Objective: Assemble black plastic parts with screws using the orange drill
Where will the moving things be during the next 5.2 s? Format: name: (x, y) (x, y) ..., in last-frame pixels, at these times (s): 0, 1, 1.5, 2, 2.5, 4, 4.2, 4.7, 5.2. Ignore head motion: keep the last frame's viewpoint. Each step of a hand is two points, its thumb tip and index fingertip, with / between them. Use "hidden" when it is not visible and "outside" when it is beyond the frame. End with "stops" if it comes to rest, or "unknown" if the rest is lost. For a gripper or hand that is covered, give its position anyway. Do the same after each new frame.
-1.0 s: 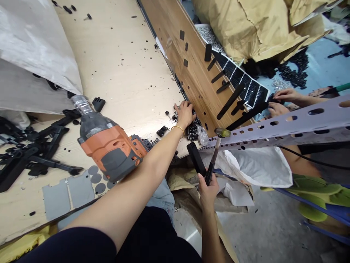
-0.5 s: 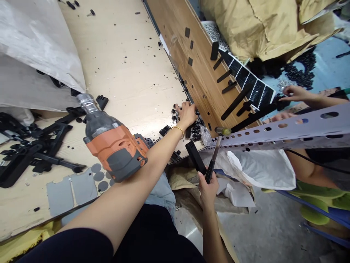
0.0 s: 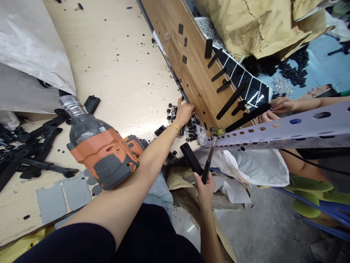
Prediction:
small black-handled hammer: (211, 155) (211, 157) (211, 155) (207, 155) (208, 157) (205, 153) stops
left hand: (193, 111)/(192, 111) (193, 113)/(192, 113) (192, 112)/(192, 110) (193, 112)/(192, 112) (195, 116)/(194, 115) (199, 123)/(197, 122) (199, 123)/(197, 122) (194, 127)/(191, 117) (183, 119)/(178, 107)

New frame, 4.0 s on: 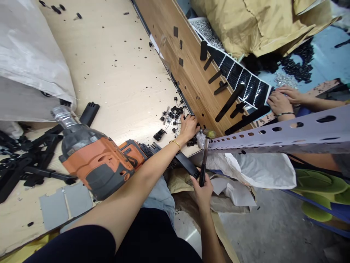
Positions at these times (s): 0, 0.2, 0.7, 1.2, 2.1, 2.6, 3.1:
small black-handled hammer: (205, 157) (204, 158) (206, 156) (205, 159) (200, 152) (190, 122) (181, 119)
black pronged plastic casing: (187, 164) (187, 165) (188, 162) (185, 168) (176, 166) (157, 155) (157, 155)
left hand: (199, 126)/(196, 125) (199, 126)/(197, 125) (193, 130)/(190, 120) (182, 123)/(176, 111) (170, 129)/(167, 123) (155, 201)/(165, 197) (96, 198)/(106, 192)
right hand: (191, 175)/(197, 170) (191, 177)/(197, 172) (193, 174)/(199, 170) (192, 178)/(197, 171) (185, 170)/(194, 162) (188, 144)/(194, 136) (190, 134)/(193, 121)

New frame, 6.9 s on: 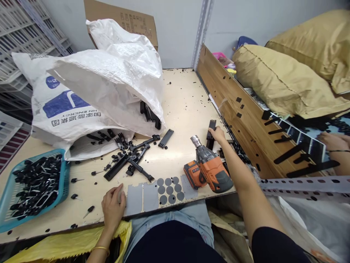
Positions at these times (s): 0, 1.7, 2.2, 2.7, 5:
orange cordless drill: (211, 169) hidden (214, 167) (246, 169) hidden
black pronged plastic casing: (211, 133) (180, 137) stops
black pronged plastic casing: (116, 167) (116, 167) (116, 167) (109, 155) (194, 165)
black plastic lever arm: (141, 170) (137, 160) (137, 152) hidden (120, 168)
left hand: (122, 192)/(121, 185) (138, 166)/(135, 163) (136, 162)/(132, 157) (114, 164)/(102, 157) (186, 170)/(186, 161)

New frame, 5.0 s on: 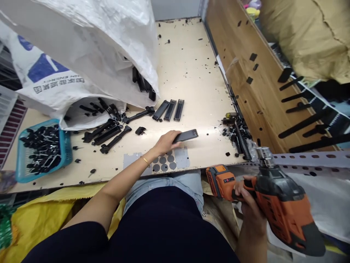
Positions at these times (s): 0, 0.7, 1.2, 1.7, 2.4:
black pronged plastic casing: (170, 110) (170, 110) (170, 110) (169, 108) (158, 118)
black pronged plastic casing: (161, 110) (161, 110) (161, 110) (161, 105) (152, 113)
black pronged plastic casing: (186, 136) (142, 134) (144, 131) (90, 127) (90, 127)
left hand: (179, 141)/(180, 133) (135, 133)/(143, 140) (139, 136)/(145, 133) (168, 117)/(161, 106) (150, 120)/(151, 119)

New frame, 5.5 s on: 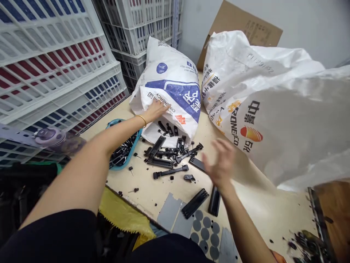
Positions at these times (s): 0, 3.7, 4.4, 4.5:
black pronged plastic casing: (195, 203) (195, 203) (187, 188) (190, 189)
blue basket of screws: (124, 146) (111, 134) (108, 120) (109, 120)
white sack with blue print: (171, 88) (152, 84) stops
left hand: (163, 111)/(170, 105) (134, 158)/(126, 142) (120, 138)/(123, 127) (116, 139)/(120, 129)
right hand: (209, 153)/(222, 138) (185, 172)/(185, 160) (179, 193)/(180, 185) (183, 194)/(185, 186)

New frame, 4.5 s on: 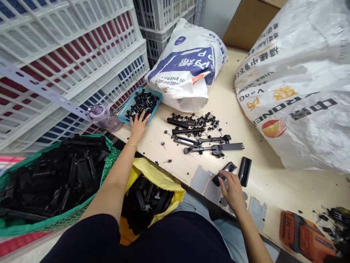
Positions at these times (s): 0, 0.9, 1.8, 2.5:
black pronged plastic casing: (224, 173) (223, 172) (223, 164) (223, 164)
blue basket of screws: (141, 105) (138, 105) (147, 116) (147, 116)
long black plastic piece: hidden hidden (142, 90) (178, 121)
left hand: (146, 124)/(149, 114) (141, 125)/(140, 114) (142, 97)/(141, 92) (165, 125)/(162, 119)
right hand: (218, 178)/(220, 170) (217, 171)/(220, 163) (213, 169)/(218, 162) (213, 168)/(218, 162)

